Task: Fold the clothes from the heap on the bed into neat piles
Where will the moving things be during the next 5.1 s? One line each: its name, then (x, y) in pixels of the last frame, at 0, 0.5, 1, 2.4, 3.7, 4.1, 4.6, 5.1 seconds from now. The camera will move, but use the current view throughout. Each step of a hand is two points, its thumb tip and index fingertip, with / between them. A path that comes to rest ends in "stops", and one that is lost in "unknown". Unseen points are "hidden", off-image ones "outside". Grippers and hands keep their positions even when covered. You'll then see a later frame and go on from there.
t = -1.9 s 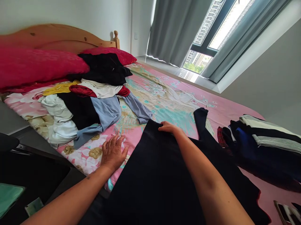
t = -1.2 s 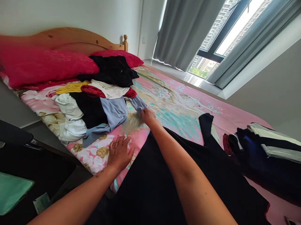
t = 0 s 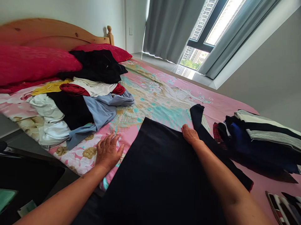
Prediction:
dark navy long-sleeved shirt: (176, 175) (177, 176) (181, 176) (190, 187) (197, 190) (189, 179) (188, 180) (183, 174)
left hand: (122, 145)/(120, 136) (122, 145)/(119, 136) (122, 145)/(120, 136) (122, 150)/(121, 144) (122, 190)/(112, 174) (117, 193)/(114, 188) (116, 191)/(113, 189) (114, 195)/(110, 191)
right hand: (181, 129)/(182, 129) (179, 129)/(182, 130) (173, 125)/(176, 127) outside outside outside outside (249, 217)/(253, 206)

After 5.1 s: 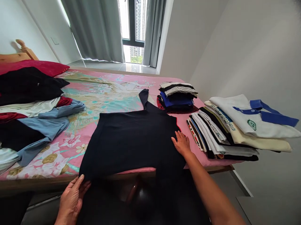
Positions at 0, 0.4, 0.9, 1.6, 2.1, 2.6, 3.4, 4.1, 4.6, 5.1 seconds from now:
dark navy long-sleeved shirt: (139, 139) (141, 140) (139, 142) (136, 141) (138, 135) (140, 130) (142, 131) (139, 129) stops
left hand: (86, 176)/(82, 176) (84, 184)/(76, 176) (87, 180)/(93, 169) (77, 181)/(87, 168) unknown
right hand: (173, 138)/(176, 132) (182, 181)/(186, 167) (170, 204)/(169, 193) (203, 203)/(194, 184) (189, 114)/(188, 116) (178, 140)/(179, 139) (180, 142)/(181, 144) (185, 140)/(187, 141) (142, 150)/(145, 139) (181, 141)/(184, 137)

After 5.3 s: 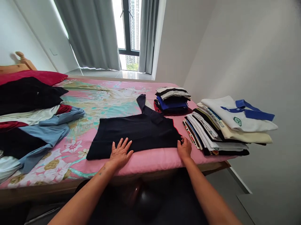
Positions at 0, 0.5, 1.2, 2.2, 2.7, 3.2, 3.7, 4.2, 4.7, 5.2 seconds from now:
dark navy long-sleeved shirt: (139, 133) (131, 136) (131, 136) (131, 136) (131, 136) (131, 136) (131, 136) (131, 136) (158, 122) (161, 122)
left hand: (132, 151)/(131, 142) (131, 148)/(130, 141) (93, 160)/(101, 147) (98, 164)/(111, 154) (118, 164)/(124, 154) unknown
right hand: (179, 141)/(181, 137) (142, 147)/(141, 138) (178, 149)/(172, 140) (165, 155)/(158, 146) (144, 157)/(139, 147) (137, 154)/(134, 144) (149, 154)/(145, 148) (154, 155)/(148, 148) stops

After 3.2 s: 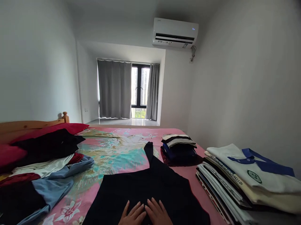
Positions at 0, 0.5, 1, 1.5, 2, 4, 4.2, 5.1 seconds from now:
dark navy long-sleeved shirt: (145, 191) (145, 191) (145, 191) (154, 195) (157, 196) (155, 200) (154, 200) (152, 202)
right hand: outside/(145, 208) outside/(159, 217) outside/(162, 219) outside/(164, 216) outside/(164, 216) outside outside outside

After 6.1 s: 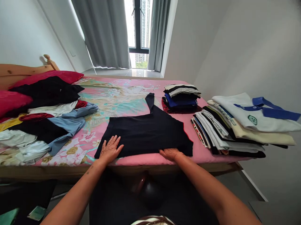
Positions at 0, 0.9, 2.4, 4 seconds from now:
dark navy long-sleeved shirt: (147, 133) (143, 134) (143, 134) (137, 133)
left hand: (122, 145)/(120, 137) (126, 141)/(128, 133) (123, 123)/(123, 119) (121, 125)/(121, 119)
right hand: (161, 153)/(159, 151) (158, 139)/(156, 132) (151, 121)/(151, 117) (149, 99)/(150, 100)

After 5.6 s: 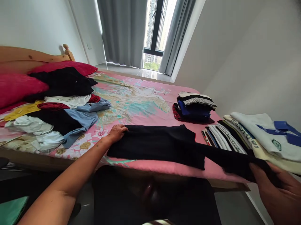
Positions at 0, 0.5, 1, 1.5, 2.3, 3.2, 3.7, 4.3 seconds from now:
dark navy long-sleeved shirt: (158, 144) (157, 145) (160, 144) (157, 140) (172, 141) (161, 141) (157, 141) (163, 145)
left hand: (123, 133)/(128, 131) (125, 132)/(132, 129) (139, 137)/(137, 129) (174, 168)/(179, 142) (172, 137)/(174, 125) unknown
right hand: (255, 165)/(265, 157) (246, 194)/(244, 180) (240, 198)/(237, 185) (220, 191)/(213, 181) (175, 147)/(172, 140) (189, 133)/(187, 128) (176, 131)/(176, 127) (204, 148)/(202, 147)

